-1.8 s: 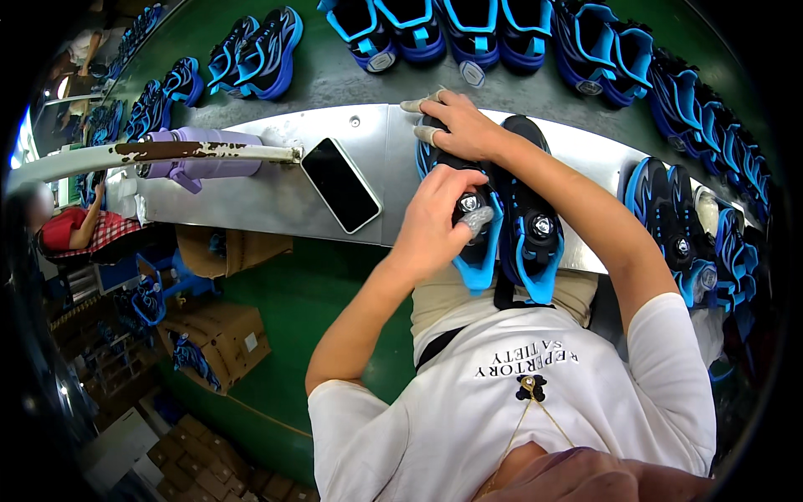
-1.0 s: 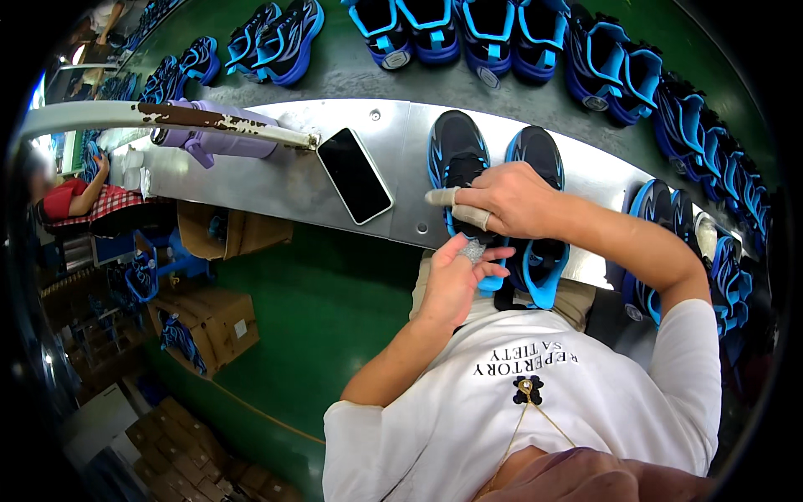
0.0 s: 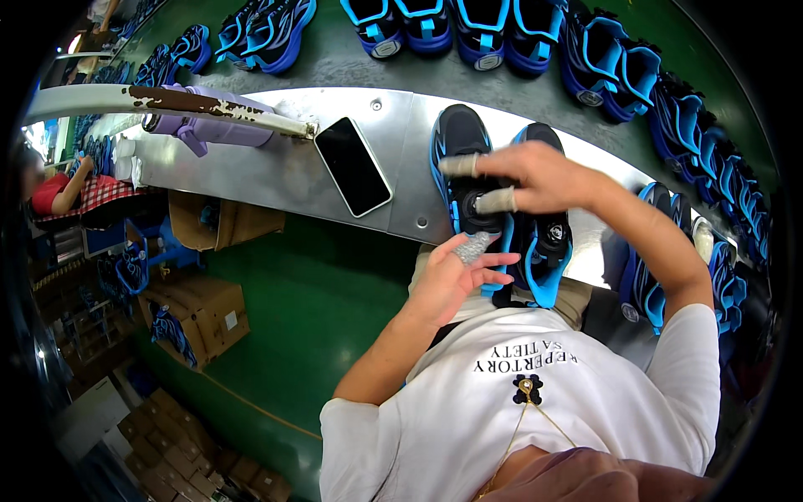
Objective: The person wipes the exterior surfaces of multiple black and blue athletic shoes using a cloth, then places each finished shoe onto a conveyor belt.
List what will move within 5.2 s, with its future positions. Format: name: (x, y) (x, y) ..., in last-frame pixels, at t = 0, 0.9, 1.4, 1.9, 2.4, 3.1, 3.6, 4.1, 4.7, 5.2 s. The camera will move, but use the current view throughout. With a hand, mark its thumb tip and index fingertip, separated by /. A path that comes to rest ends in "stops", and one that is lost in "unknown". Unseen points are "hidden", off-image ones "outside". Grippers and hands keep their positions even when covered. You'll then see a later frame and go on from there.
black and blue athletic shoe: (470, 195) (466, 191) (467, 201) (505, 192) (490, 14) outside stops
black and blue athletic shoe: (542, 216) (542, 216) (542, 216) (550, 212) (554, 51) (550, 17) stops
black and blue athletic shoe: (374, 25) (374, 25) (374, 25) (374, 25) (374, 25) (348, 26) (530, 204) (528, 215) stops
black and blue athletic shoe: (424, 24) (424, 24) (424, 24) (424, 24) (424, 24) (420, 16) (588, 230) (590, 237) (594, 240) (597, 246)
black and blue athletic shoe: (481, 30) (481, 30) (481, 30) (464, 4) (589, 33) (619, 60) stops
black and blue athletic shoe: (533, 34) (533, 34) (533, 34) (524, 8) (632, 60) (667, 98) stops
left hand: (475, 242)/(494, 229) (484, 248)/(503, 234) (485, 261)/(496, 241) (535, 278)/(532, 264) (513, 70)/(512, 62) (417, 55)/(391, 41) (533, 283)/(538, 252) (506, 229)/(529, 211) (508, 236)/(536, 212) (521, 220)/(535, 207)
right hand: (488, 200)/(449, 164) (474, 226)/(442, 200) (485, 230)/(435, 211) (458, 61)/(480, 41) (602, 80)/(616, 67) (629, 129)/(623, 107) (581, 223)/(572, 193) (592, 232)/(583, 202) (557, 254)/(565, 214) (577, 233)/(577, 212)

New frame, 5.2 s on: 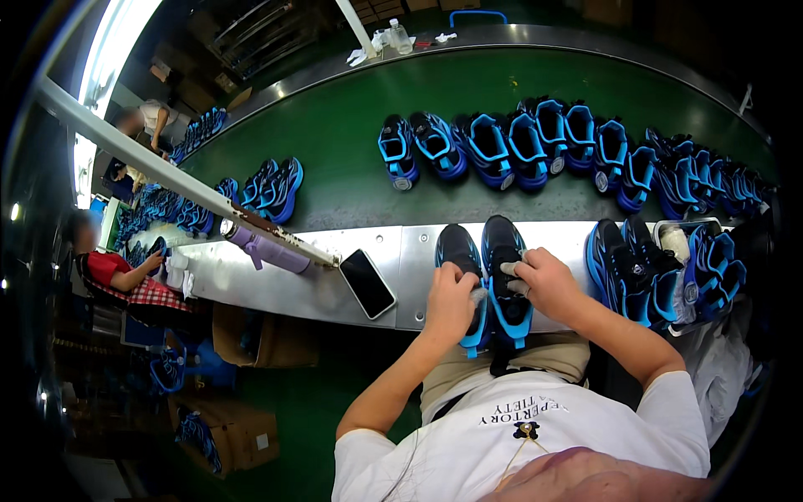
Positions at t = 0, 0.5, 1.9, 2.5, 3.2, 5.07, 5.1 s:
left hand: (468, 292)/(474, 279) (473, 305)/(479, 280) (526, 305)/(534, 298) (525, 312)/(536, 302) (526, 313)/(535, 301) (518, 292)/(514, 275) (518, 290)/(517, 272)
right hand: (515, 287)/(506, 270) (518, 298)/(507, 283) (532, 291)/(515, 277) (531, 289)/(515, 272) (534, 297)/(516, 281) (521, 302)/(517, 251) (521, 303)/(516, 252)

